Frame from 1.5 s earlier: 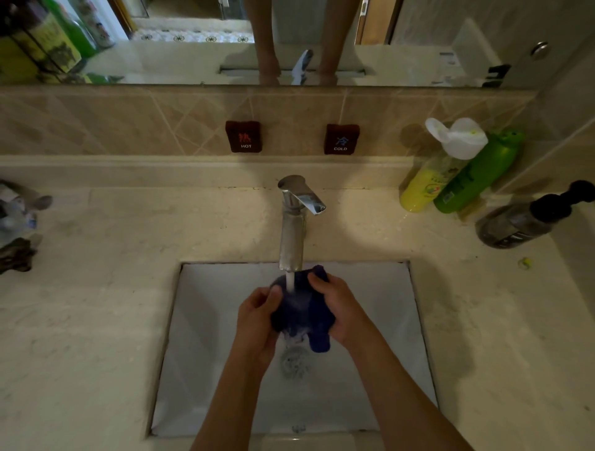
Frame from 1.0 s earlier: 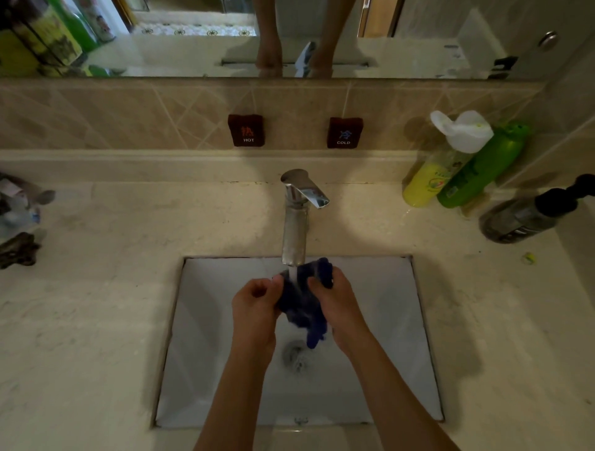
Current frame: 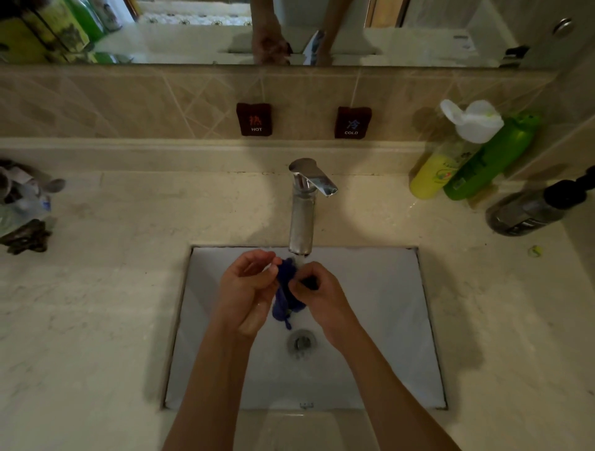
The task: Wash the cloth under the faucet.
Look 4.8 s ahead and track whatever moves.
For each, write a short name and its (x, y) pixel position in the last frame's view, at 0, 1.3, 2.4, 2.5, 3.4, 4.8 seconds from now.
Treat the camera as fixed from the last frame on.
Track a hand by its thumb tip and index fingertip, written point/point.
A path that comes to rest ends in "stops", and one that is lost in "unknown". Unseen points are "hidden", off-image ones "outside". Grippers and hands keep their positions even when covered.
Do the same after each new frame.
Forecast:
blue cloth: (288, 292) (303, 269) (304, 302) (304, 305) (295, 295) (293, 259)
left hand: (277, 270)/(272, 259) (295, 261)/(305, 265) unknown
right hand: (291, 283)/(295, 281) (287, 265)/(291, 262) (288, 257)/(287, 271) (297, 260)/(294, 273) (298, 260)/(290, 272) (284, 257)/(284, 264)

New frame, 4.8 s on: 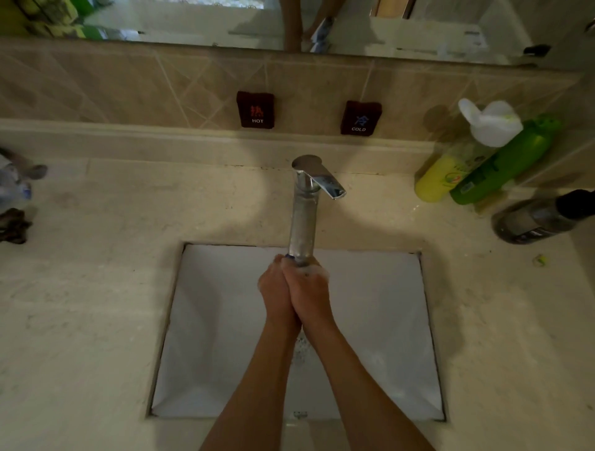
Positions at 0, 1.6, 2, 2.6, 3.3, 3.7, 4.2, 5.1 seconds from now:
blue cloth: (292, 261) (296, 266) (303, 296) (294, 322) (296, 289) (306, 290) (306, 306) (306, 336)
chrome faucet lever: (319, 176) (319, 176) (319, 176) (319, 176) (319, 176) (318, 174) (322, 188) (322, 188)
left hand: (304, 262)/(304, 265) (282, 248)/(297, 256) (285, 257)/(287, 268) (288, 268)/(289, 270) (300, 261)/(303, 268) (299, 262)/(308, 263) (291, 279)/(310, 289) (314, 361)/(335, 315)
right hand: (283, 259)/(282, 267) (288, 261)/(282, 262) (291, 266)/(278, 269) (278, 261)/(275, 280) (315, 284)/(302, 278) (340, 166)/(328, 205) (328, 263)/(318, 256) (272, 318)/(281, 318)

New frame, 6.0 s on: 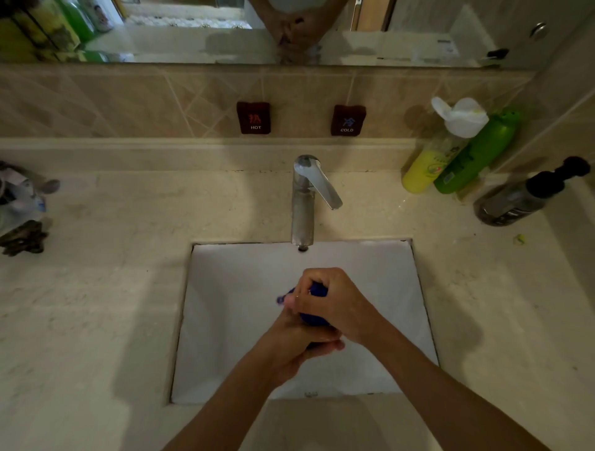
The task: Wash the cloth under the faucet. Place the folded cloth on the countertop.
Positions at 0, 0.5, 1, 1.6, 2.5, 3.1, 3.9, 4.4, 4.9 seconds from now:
blue cloth: (315, 304) (310, 306) (313, 317) (268, 344) outside outside (15, 292) (91, 369) (70, 385)
left hand: (341, 336)/(342, 311) (313, 320)/(316, 324) (311, 331)/(304, 314) (274, 391)/(259, 339) outside outside outside outside outside
right hand: (284, 296)/(300, 305) (306, 296)/(318, 295) (304, 289)/(302, 302) (301, 316)/(288, 297) outside outside (137, 333)/(114, 333) outside (178, 319)/(172, 309)

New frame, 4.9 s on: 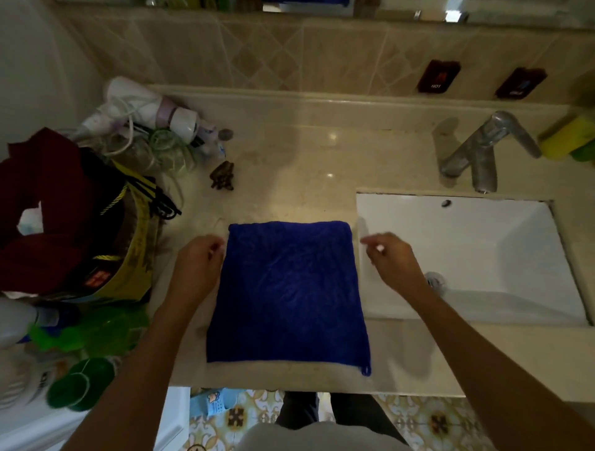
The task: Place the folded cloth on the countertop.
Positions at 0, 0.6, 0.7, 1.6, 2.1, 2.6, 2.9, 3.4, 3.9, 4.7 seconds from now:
blue cloth: (289, 293) (290, 292) (289, 291) (290, 295) (299, 298) (314, 301) (321, 302) (334, 308) (307, 304) (287, 284)
left hand: (220, 248)/(222, 245) (232, 239)/(232, 230) (227, 228)/(228, 226) (208, 316)/(207, 321) (296, 271)/(295, 279) (348, 263)/(357, 265) (359, 260)/(366, 266) (366, 256)/(373, 258) (261, 274)/(273, 275) (313, 294)/(306, 265)
right hand: (371, 248)/(361, 241) (353, 219)/(351, 221) (355, 217)/(353, 218) (369, 329)/(368, 331) (366, 328)/(374, 342) (362, 332)/(365, 338) (374, 339)/(378, 342) (393, 347)/(402, 339) (274, 345)/(277, 340) (327, 305)/(323, 281)

